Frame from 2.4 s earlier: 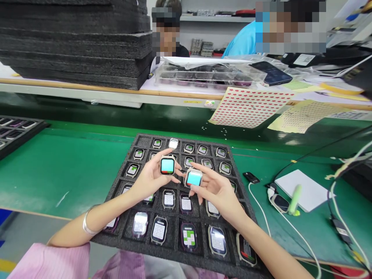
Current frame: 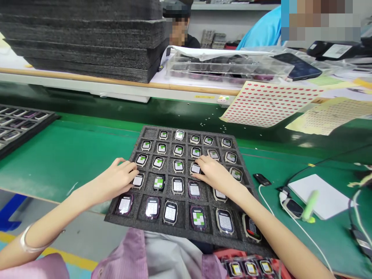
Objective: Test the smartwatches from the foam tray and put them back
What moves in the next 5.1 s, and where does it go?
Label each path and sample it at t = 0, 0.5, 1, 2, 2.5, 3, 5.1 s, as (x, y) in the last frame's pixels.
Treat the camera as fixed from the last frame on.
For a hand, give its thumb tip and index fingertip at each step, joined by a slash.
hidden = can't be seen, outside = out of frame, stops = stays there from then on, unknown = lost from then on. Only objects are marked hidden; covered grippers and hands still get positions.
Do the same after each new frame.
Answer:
silver smartwatch: (138, 181) (142, 178) (175, 154) (183, 162) (182, 163) (180, 163) hidden
silver smartwatch: (195, 168) (198, 177) (201, 167) (206, 172) (207, 169) (207, 170) hidden
left hand: (133, 178)/(137, 180) (138, 185)/(143, 175) (171, 164)/(172, 152) (182, 162)/(186, 154) (180, 171)/(183, 152) (179, 169)/(184, 151) unknown
right hand: (194, 173)/(196, 166) (196, 182)/(196, 170) (194, 178)/(199, 159) (211, 165)/(203, 160) (208, 174)/(204, 155) (206, 176)/(204, 156) unknown

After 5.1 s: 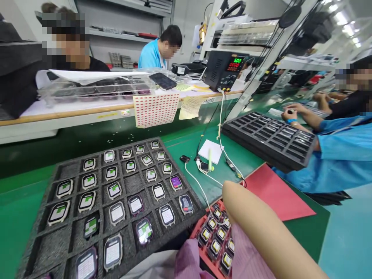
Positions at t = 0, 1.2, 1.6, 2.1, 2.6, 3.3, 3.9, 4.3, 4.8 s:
silver smartwatch: hidden hidden (105, 195) (100, 192) (100, 194) (98, 193) (76, 212) (58, 231) hidden
silver smartwatch: hidden (133, 181) (138, 184) (134, 183) (136, 186) (132, 190) (133, 174) stops
silver smartwatch: (117, 213) (117, 213) (117, 213) (117, 213) (117, 213) (117, 213) (117, 213) (117, 213) (115, 202)

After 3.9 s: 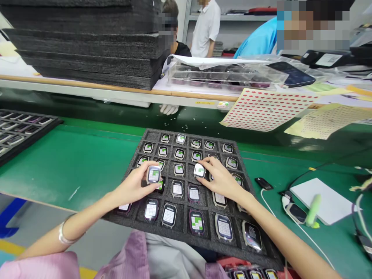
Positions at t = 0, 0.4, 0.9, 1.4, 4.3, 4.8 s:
silver smartwatch: (153, 174) (138, 178) hidden hidden (137, 179) (137, 179)
black smartwatch: (160, 185) (160, 185) (158, 184) (169, 160) hidden hidden
silver smartwatch: (177, 188) (177, 188) (184, 187) (200, 173) hidden hidden
left hand: (159, 183)/(160, 164) (144, 185)/(148, 173) (157, 191)/(160, 179) (174, 173)/(173, 155) unknown
right hand: (200, 175)/(196, 162) (180, 195)/(176, 184) (184, 196)/(181, 179) (191, 180)/(196, 162) unknown

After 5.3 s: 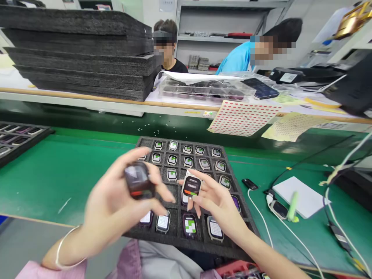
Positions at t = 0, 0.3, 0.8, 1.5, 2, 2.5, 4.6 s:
black smartwatch: (138, 180) (167, 181) (166, 178) (165, 180) (163, 178) (151, 181) (149, 192)
silver smartwatch: (191, 186) (195, 186) (193, 187) (196, 192) (191, 191) (169, 189) (168, 193)
purple smartwatch: (185, 198) (185, 198) (185, 198) (185, 198) hidden hidden (167, 163)
left hand: (164, 189)/(160, 155) (179, 191)/(177, 163) (172, 180)/(175, 160) (174, 183)/(175, 161) (174, 188)/(172, 158) (162, 192)/(157, 159) (173, 172)/(173, 155)
right hand: (192, 195)/(189, 170) (194, 185)/(190, 171) (193, 194)/(190, 170) (197, 188)/(190, 177) (190, 199)/(186, 175) (171, 198)/(165, 180) (189, 170)/(192, 157)

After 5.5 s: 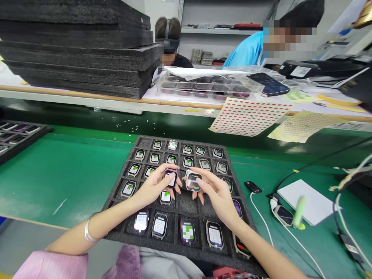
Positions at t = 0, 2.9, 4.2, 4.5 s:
silver smartwatch: (194, 181) (205, 188) (203, 193) (203, 195)
right hand: (197, 178)/(191, 168) (206, 197)/(205, 170) (207, 191)/(200, 176) (205, 195)/(198, 178)

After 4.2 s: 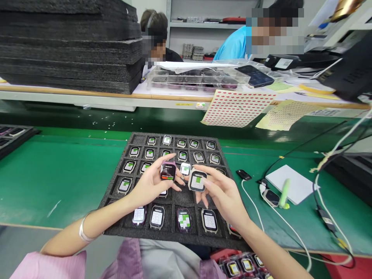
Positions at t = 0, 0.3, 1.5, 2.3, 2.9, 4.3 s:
purple smartwatch: (168, 171) (167, 170) (183, 194) (181, 183) stops
silver smartwatch: (197, 181) (197, 183) (201, 188) (201, 188) (201, 188) hidden
purple smartwatch: hidden hidden hidden (114, 204) (115, 202) (160, 173)
silver smartwatch with purple screen: hidden hidden (227, 196) (220, 182) (205, 176) (194, 187)
black foam tray of watches: (173, 182) (173, 182) (173, 182) (172, 175) stops
left hand: (179, 179)/(177, 154) (176, 171)/(177, 157) (189, 206)/(191, 189) (116, 217)/(119, 187) (112, 206)/(119, 197) (165, 183)/(168, 162)
right hand: (201, 179)/(193, 166) (199, 182)/(192, 167) (221, 201)/(215, 187) (219, 187)/(217, 176) (198, 184)/(201, 165) (194, 183)/(190, 174)

